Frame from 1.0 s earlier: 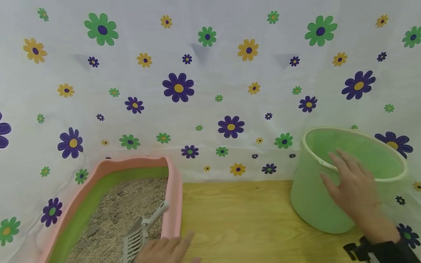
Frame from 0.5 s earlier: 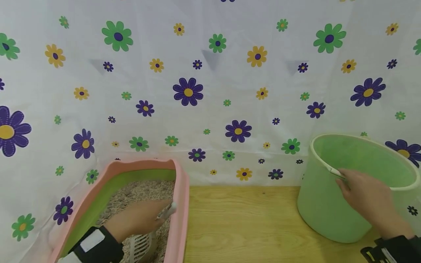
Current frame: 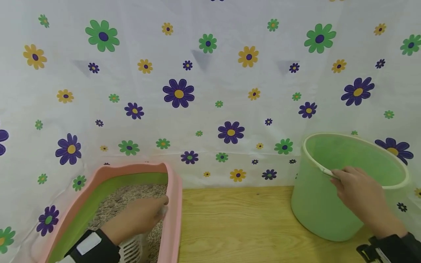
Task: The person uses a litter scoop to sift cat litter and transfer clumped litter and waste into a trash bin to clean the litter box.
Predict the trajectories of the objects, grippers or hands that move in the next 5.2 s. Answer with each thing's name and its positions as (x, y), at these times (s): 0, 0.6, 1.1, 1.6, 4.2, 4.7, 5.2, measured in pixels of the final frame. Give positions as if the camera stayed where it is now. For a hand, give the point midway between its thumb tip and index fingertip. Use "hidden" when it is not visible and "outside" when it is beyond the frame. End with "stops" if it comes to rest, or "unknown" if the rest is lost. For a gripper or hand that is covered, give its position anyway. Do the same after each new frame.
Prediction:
white slotted litter scoop: (134, 246) (114, 250) (104, 246) hidden hidden hidden (145, 214)
light green plastic bucket: (344, 187) (341, 190) (333, 195) (324, 198) (253, 203) stops
left hand: (163, 209) (116, 209) (88, 220) unknown
right hand: (317, 176) (311, 182) (301, 187) (291, 191) (225, 215) stops

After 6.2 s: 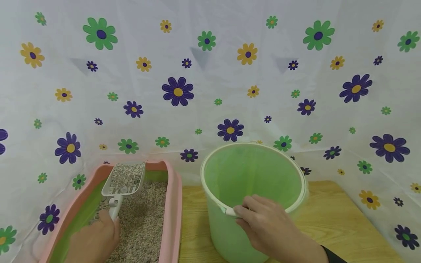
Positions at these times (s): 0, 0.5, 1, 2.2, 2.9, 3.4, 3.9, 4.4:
white slotted litter scoop: (122, 185) (127, 181) (128, 176) (125, 184) (114, 186) (116, 186) (124, 189) (128, 167)
light green plastic bucket: (252, 200) (244, 200) (229, 200) stops
left hand: (111, 216) (115, 214) (115, 213) (116, 214) (101, 216) (100, 218) (110, 217) (112, 196)
right hand: (226, 212) (217, 211) (206, 210) stops

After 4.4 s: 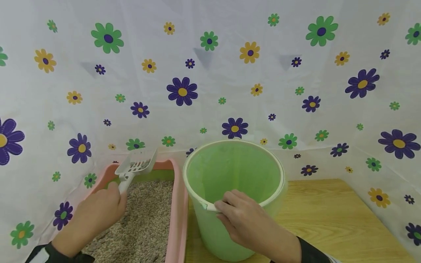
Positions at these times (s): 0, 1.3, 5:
white slotted litter scoop: (135, 166) (217, 153) hidden
left hand: (121, 193) (191, 164) unknown

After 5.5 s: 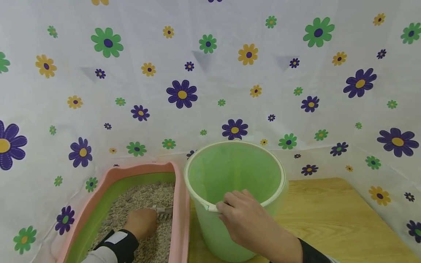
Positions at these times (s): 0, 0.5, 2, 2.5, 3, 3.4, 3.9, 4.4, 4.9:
white slotted litter scoop: hidden (155, 207) (133, 170) (126, 162) (138, 182) (135, 184) (119, 184) (124, 186) (134, 189)

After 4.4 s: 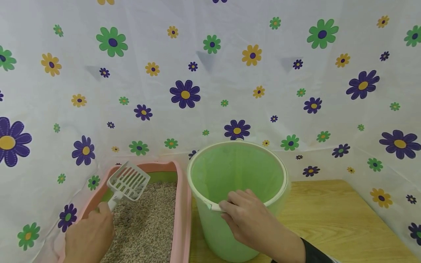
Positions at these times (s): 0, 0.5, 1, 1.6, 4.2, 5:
white slotted litter scoop: (127, 185) (136, 188) (137, 166) (222, 164) hidden (138, 181)
left hand: (106, 215) (118, 217) (116, 196) (194, 170) unknown

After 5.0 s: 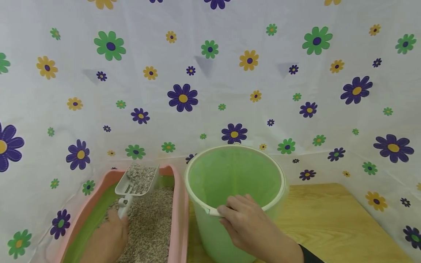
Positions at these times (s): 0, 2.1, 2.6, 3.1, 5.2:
white slotted litter scoop: (135, 186) (123, 196) (130, 194) (177, 160) hidden
left hand: (119, 212) (103, 225) (109, 221) (152, 181) unknown

